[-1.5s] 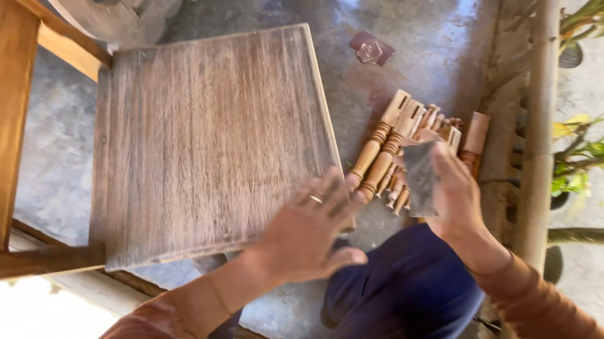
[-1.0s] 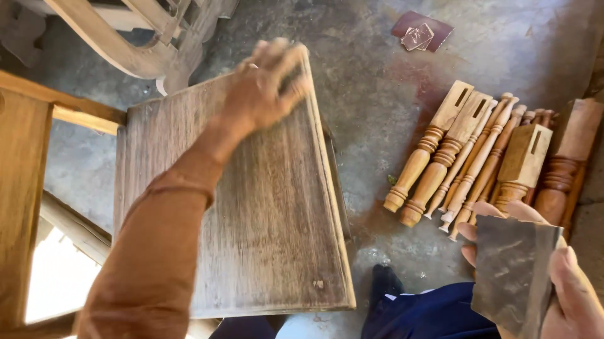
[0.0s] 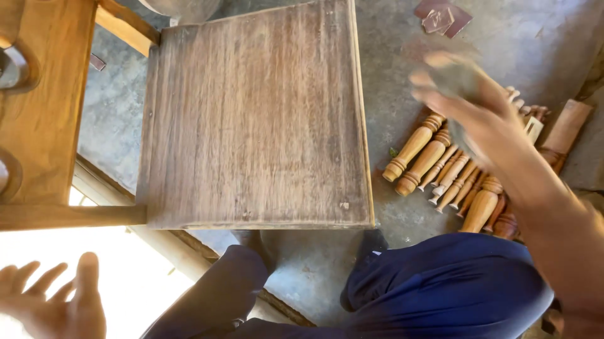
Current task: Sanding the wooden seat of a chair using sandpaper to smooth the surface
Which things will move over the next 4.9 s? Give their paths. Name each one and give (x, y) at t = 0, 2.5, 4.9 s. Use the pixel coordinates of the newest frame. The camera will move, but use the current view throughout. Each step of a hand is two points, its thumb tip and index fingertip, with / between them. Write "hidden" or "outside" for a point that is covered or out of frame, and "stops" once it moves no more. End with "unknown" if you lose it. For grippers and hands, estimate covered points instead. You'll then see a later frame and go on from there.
wooden chair: (255, 122) (261, 141) (224, 242)
folded gray sandpaper: (458, 94) (487, 129) hidden
left hand: (92, 255)/(15, 265) (311, 232)/(305, 194) (447, 126)/(439, 85)
right hand: (434, 103)/(429, 56) (512, 92)/(489, 71) unknown

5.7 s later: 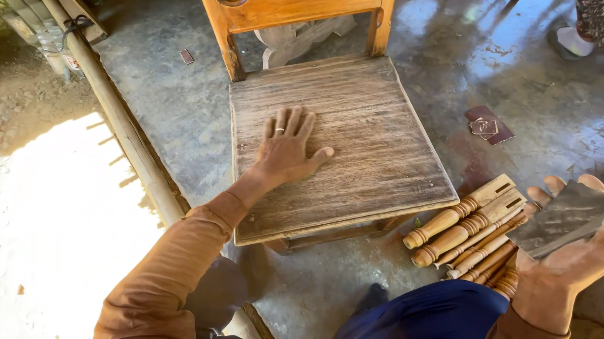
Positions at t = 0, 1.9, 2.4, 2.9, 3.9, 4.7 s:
folded gray sandpaper: (559, 221) hidden hidden (572, 288) (465, 236) (254, 179)

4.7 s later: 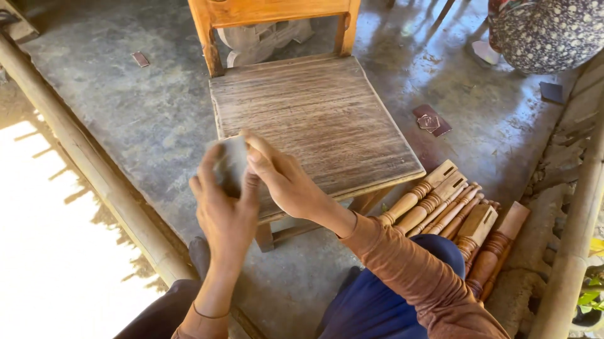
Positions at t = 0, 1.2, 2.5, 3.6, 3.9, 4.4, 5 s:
folded gray sandpaper: (232, 165) (208, 170) (207, 136) (208, 128) (201, 118) hidden hidden
left hand: (258, 167)/(218, 145) (206, 173)/(209, 163) (208, 141)/(206, 132) (208, 134)/(206, 122) (201, 125)/(202, 116) (200, 117)/(202, 112) (200, 108)/(203, 102)
right hand: (254, 155)/(240, 135) (257, 167)/(255, 154) (260, 171)/(251, 152) (258, 181)/(249, 162) (261, 183)/(256, 164) (266, 189)/(261, 168) (264, 190)/(259, 167)

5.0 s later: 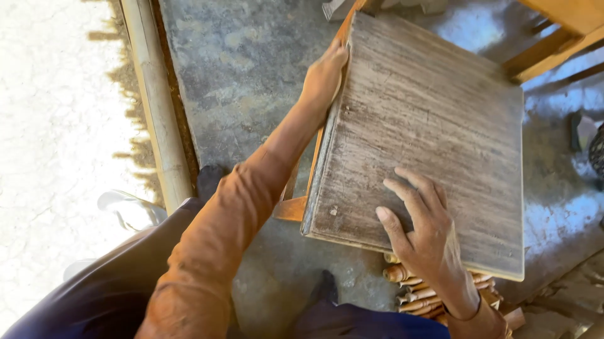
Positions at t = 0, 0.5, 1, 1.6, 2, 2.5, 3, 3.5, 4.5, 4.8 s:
folded gray sandpaper: hidden (346, 53) hidden hidden hidden hidden hidden hidden (321, 171) (321, 160)
left hand: (344, 53)/(340, 42) (344, 70)/(340, 50) (353, 51)/(355, 36) (340, 61)/(335, 48) (338, 56)/(334, 43) (343, 57)/(337, 41) (354, 33)/(347, 17) (350, 54)/(345, 37) (327, 182)/(319, 149) (339, 125)/(330, 97)
right hand: (378, 210)/(387, 180) (377, 209)/(387, 180) (377, 207)/(386, 178) (376, 207)/(384, 177) (377, 206)/(385, 176) (377, 204)/(385, 174) (381, 198)/(390, 167) (383, 198)/(391, 168) (391, 189)/(396, 162) (394, 185)/(396, 162)

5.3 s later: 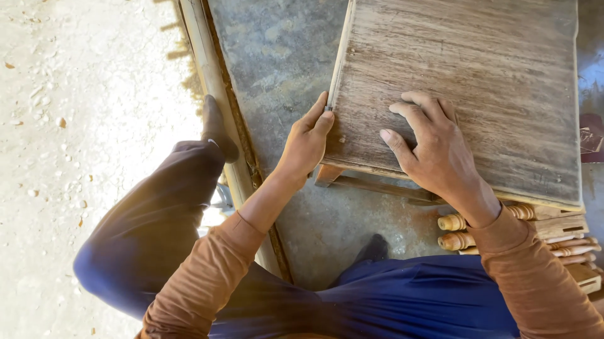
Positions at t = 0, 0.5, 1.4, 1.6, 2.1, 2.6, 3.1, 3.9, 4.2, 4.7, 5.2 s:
folded gray sandpaper: (327, 109) (328, 105) (324, 128) (323, 134) (330, 100) (327, 114) (328, 129) hidden hidden hidden hidden
left hand: (329, 117)/(327, 93) (328, 113)/(324, 90) (329, 113)/(326, 91) (321, 137)/(320, 111) (328, 101)/(325, 78) (324, 119)/(323, 95) (326, 135)/(319, 114) (328, 95)/(331, 81) (337, 78)/(323, 62) (325, 100)/(327, 90) (328, 89)/(326, 74)
right hand: (386, 134)/(393, 108) (385, 132)/(390, 106) (386, 126)/(390, 102) (380, 122)/(385, 101) (380, 120)/(383, 102) (378, 124)/(385, 101) (375, 124)/(382, 103) (373, 121)/(377, 98) (373, 121)/(377, 99) (371, 124)/(375, 103) (371, 136)/(372, 110)

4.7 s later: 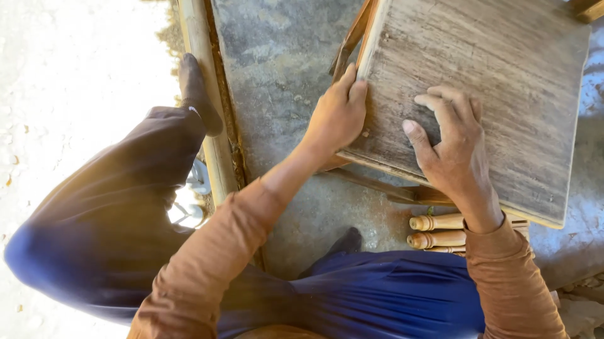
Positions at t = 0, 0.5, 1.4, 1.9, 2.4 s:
folded gray sandpaper: hidden hidden outside (375, 63) (379, 51)
left hand: (359, 84)/(358, 71) (364, 72)/(359, 53) outside (391, 19)/(385, 16) (404, 5)/(389, 3)
right hand: (409, 122)/(418, 99) (407, 134)/(414, 107) (405, 141)/(416, 115) (406, 145)/(417, 115) (407, 149)/(419, 118)

